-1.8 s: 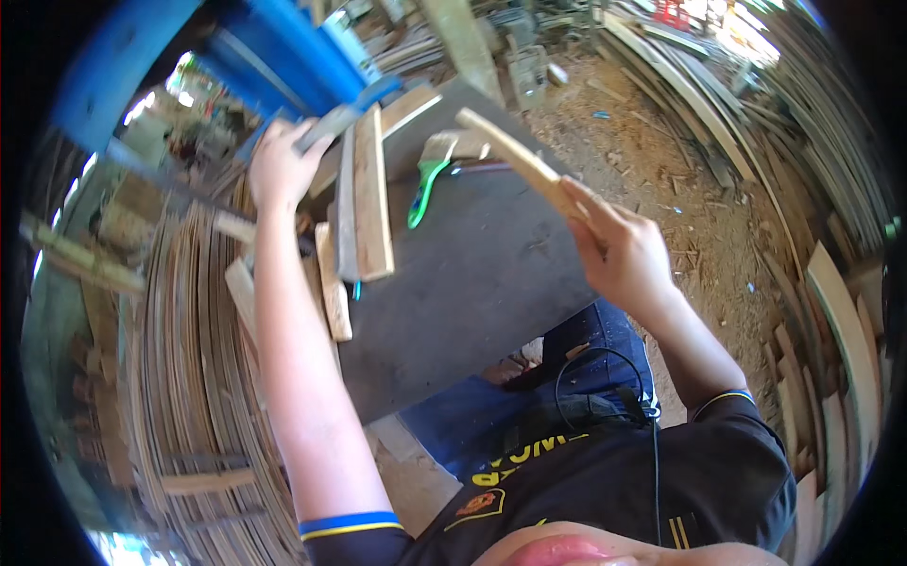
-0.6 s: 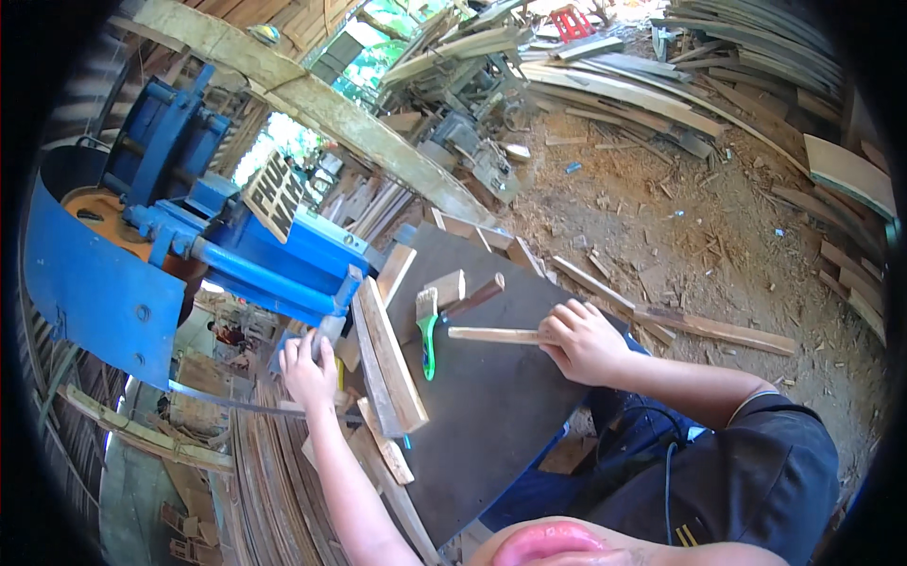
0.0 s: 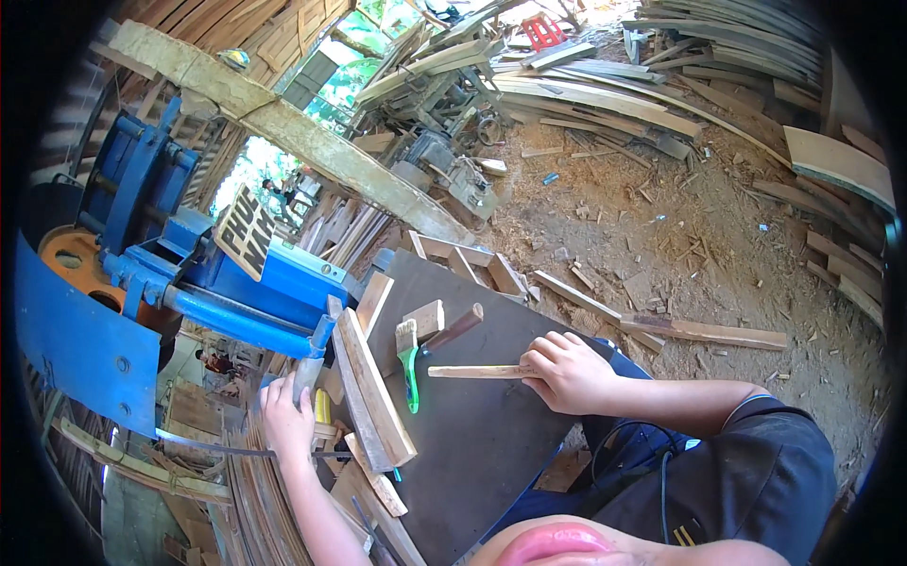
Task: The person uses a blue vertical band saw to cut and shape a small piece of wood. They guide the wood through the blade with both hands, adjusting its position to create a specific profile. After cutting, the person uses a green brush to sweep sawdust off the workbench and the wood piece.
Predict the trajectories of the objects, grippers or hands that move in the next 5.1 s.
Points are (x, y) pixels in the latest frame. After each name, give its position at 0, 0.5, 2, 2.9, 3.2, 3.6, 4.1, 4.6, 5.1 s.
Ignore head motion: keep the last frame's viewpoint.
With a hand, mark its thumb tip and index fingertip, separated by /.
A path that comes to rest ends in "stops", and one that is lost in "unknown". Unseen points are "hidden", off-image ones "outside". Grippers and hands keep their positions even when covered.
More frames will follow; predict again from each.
left hand: (304, 392)/(292, 376) (318, 377)/(300, 364) (315, 373)/(307, 357) (319, 364)/(310, 355) (317, 358)/(310, 357) (322, 360)/(321, 358) (319, 348)/(316, 340) stops
right hand: (531, 382)/(531, 367) (530, 381)/(532, 368) (526, 376)/(530, 364) (524, 371)/(529, 359) (523, 370)/(526, 358) (535, 359)/(536, 350) stops

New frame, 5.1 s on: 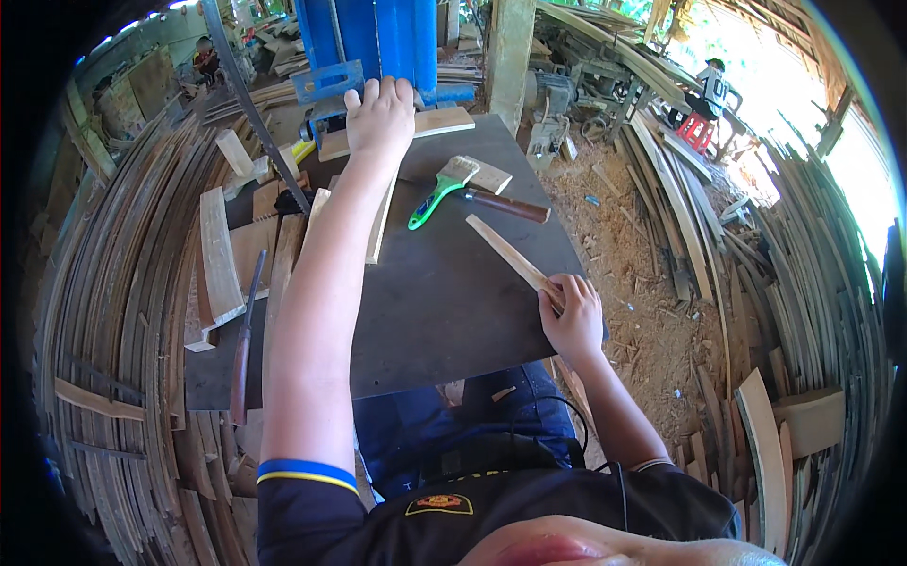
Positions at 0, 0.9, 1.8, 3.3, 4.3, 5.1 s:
thin light wooden stick: (517, 263) (519, 260) (531, 264) (527, 265) (416, 104) (402, 95)
left hand: (398, 104)/(397, 96) (376, 105)/(387, 102) (369, 89)/(378, 84) (389, 103)/(378, 91) (388, 108)/(382, 118) (398, 106)/(398, 111)
right hand: (546, 296)/(555, 286) (553, 299)/(558, 287) (560, 298)/(564, 285) (560, 299)/(563, 287) (444, 136)/(435, 99) (433, 127)/(404, 71)

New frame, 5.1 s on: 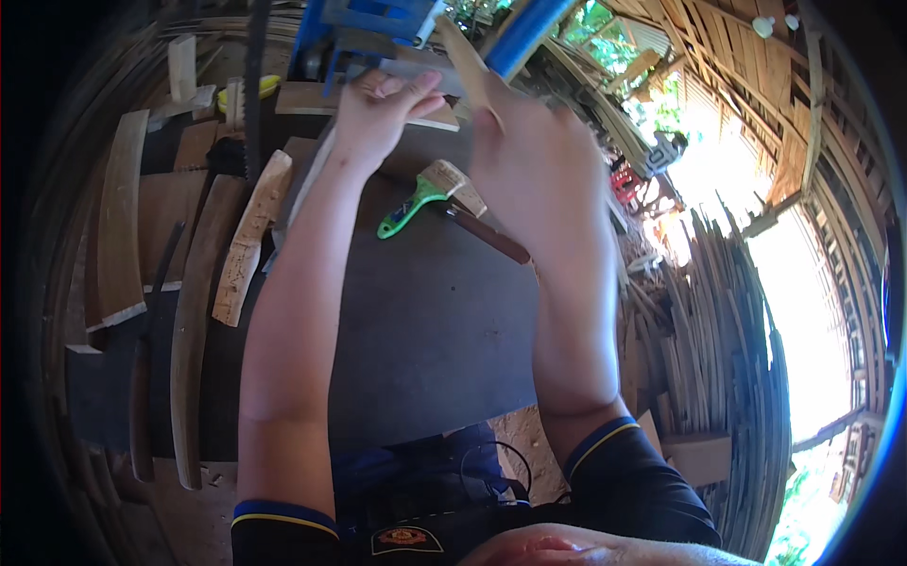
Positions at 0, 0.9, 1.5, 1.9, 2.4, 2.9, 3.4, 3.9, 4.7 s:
thin light wooden stick: (472, 74) (453, 37) (471, 115) (470, 120) (445, 49) (459, 58) (453, 53) stops
left hand: (427, 79)/(418, 86) (433, 76)/(426, 80) (451, 78)/(434, 85) (444, 75)/(431, 82) (428, 77)/(419, 77) (426, 74)/(415, 72) (418, 76)/(406, 68) (414, 73)/(396, 71) (419, 65)/(428, 72)
right hand: (490, 129)/(489, 47) (455, 79)/(466, 44) (481, 202)/(500, 131) (479, 210)/(492, 138) (455, 104)/(456, 50) (474, 115)/(464, 78) (459, 121)/(463, 74) (450, 131)/(471, 76) (455, 122)/(468, 72)

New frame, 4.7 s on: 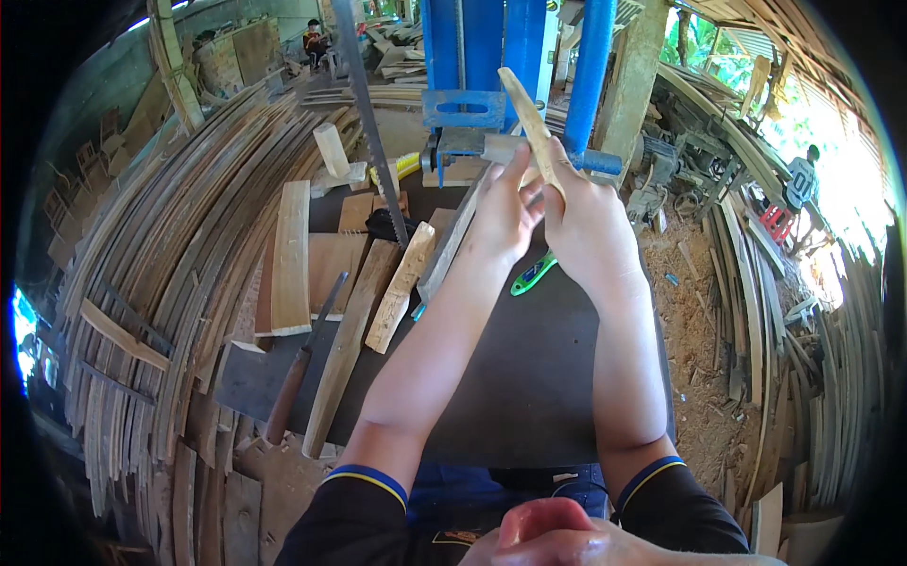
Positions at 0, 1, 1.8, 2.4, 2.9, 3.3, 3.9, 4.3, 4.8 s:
thin light wooden stick: (534, 133) (552, 164) (630, 142) (840, 155) (584, 190) (546, 147) (562, 160) (539, 134) (536, 105)
left hand: (520, 146)/(535, 147) (521, 150)/(513, 150) (540, 246)/(538, 253) (693, 398)/(669, 437) (534, 180)/(525, 171) (518, 152)/(517, 156) (521, 151)/(504, 167) (484, 166)/(484, 150) (479, 143)/(495, 136)
right hand: (555, 194)/(559, 146) (570, 216)/(570, 163) (654, 213)/(665, 159) (834, 235)/(847, 181) (614, 226)/(609, 188) (583, 184)/(580, 160) (572, 192)/(585, 186) (508, 182)/(524, 169) (496, 156)/(507, 142)

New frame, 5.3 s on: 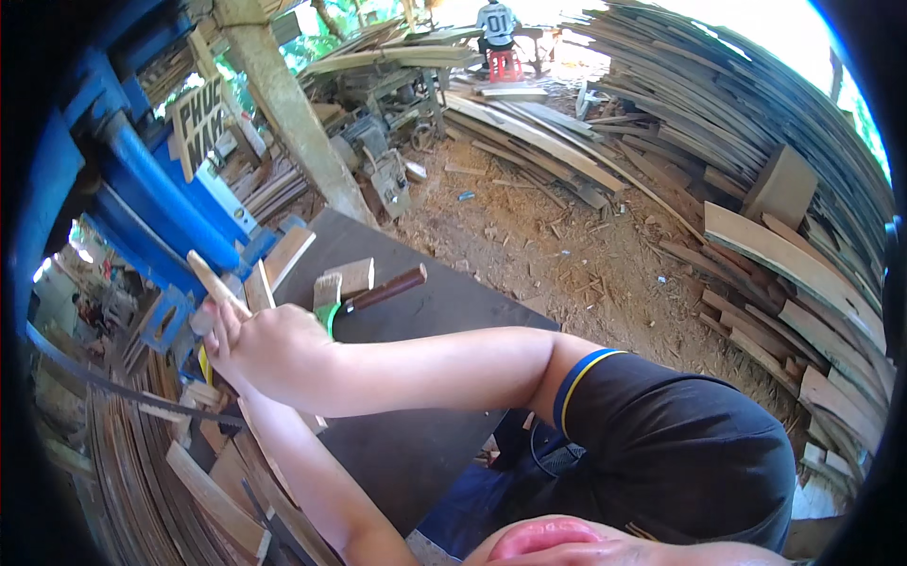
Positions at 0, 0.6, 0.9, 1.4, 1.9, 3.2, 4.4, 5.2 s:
thin light wooden stick: (220, 290) (234, 301) (205, 270) (224, 294) (256, 307) (253, 307) (233, 285) (228, 269)
left hand: (213, 323)/(216, 295) (220, 298)/(223, 297) (218, 300)/(225, 292) (218, 300)/(222, 295) (222, 280)/(234, 288) (218, 283)/(230, 285) (218, 282)/(230, 285) (225, 274)/(231, 274)
right hand: (239, 354)/(230, 305) (298, 347)/(254, 291) (251, 320)/(221, 267) (297, 342)/(282, 314) (313, 336)/(263, 289) (311, 337)/(264, 296) (288, 313)/(244, 273) (278, 301)/(233, 259)

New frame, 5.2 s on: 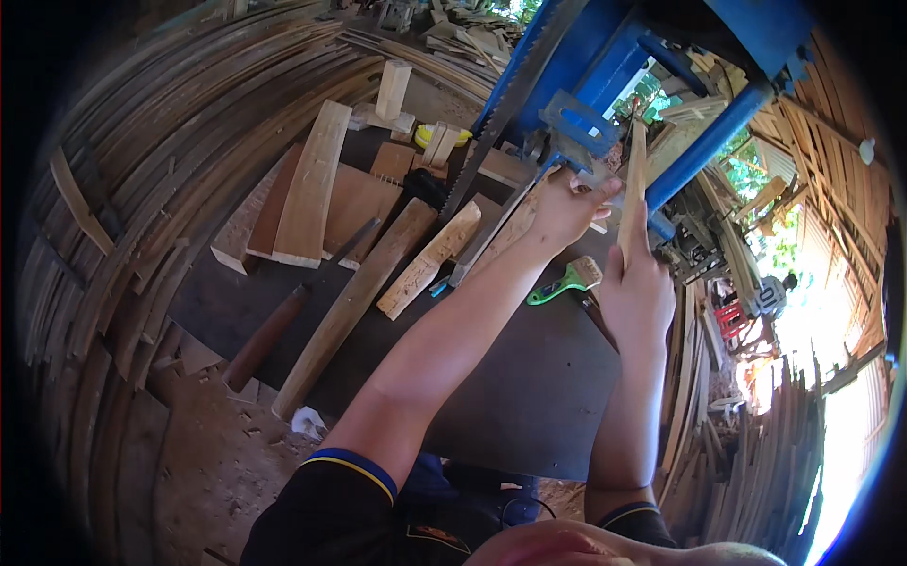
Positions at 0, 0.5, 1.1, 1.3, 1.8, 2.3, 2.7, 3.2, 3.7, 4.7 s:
thin light wooden stick: (633, 191) (629, 164) (667, 266) (670, 271) (677, 282) (642, 213) (651, 246) (636, 219) (635, 180) (632, 172)
left hand: (615, 180)/(600, 178) (597, 176)/(588, 178) (582, 169)/(573, 169) (583, 166)/(576, 168) (588, 171)/(578, 163) (595, 173)/(582, 171) (605, 177)/(585, 178) stops
right hand: (616, 248)/(644, 196) (608, 222)/(639, 170) (663, 312)/(673, 264) (667, 323)/(675, 279) (685, 332)/(689, 295) (638, 256)/(653, 212) (654, 287)/(665, 233) (629, 259)/(649, 197) (616, 230)/(644, 175) (617, 222)/(640, 182)

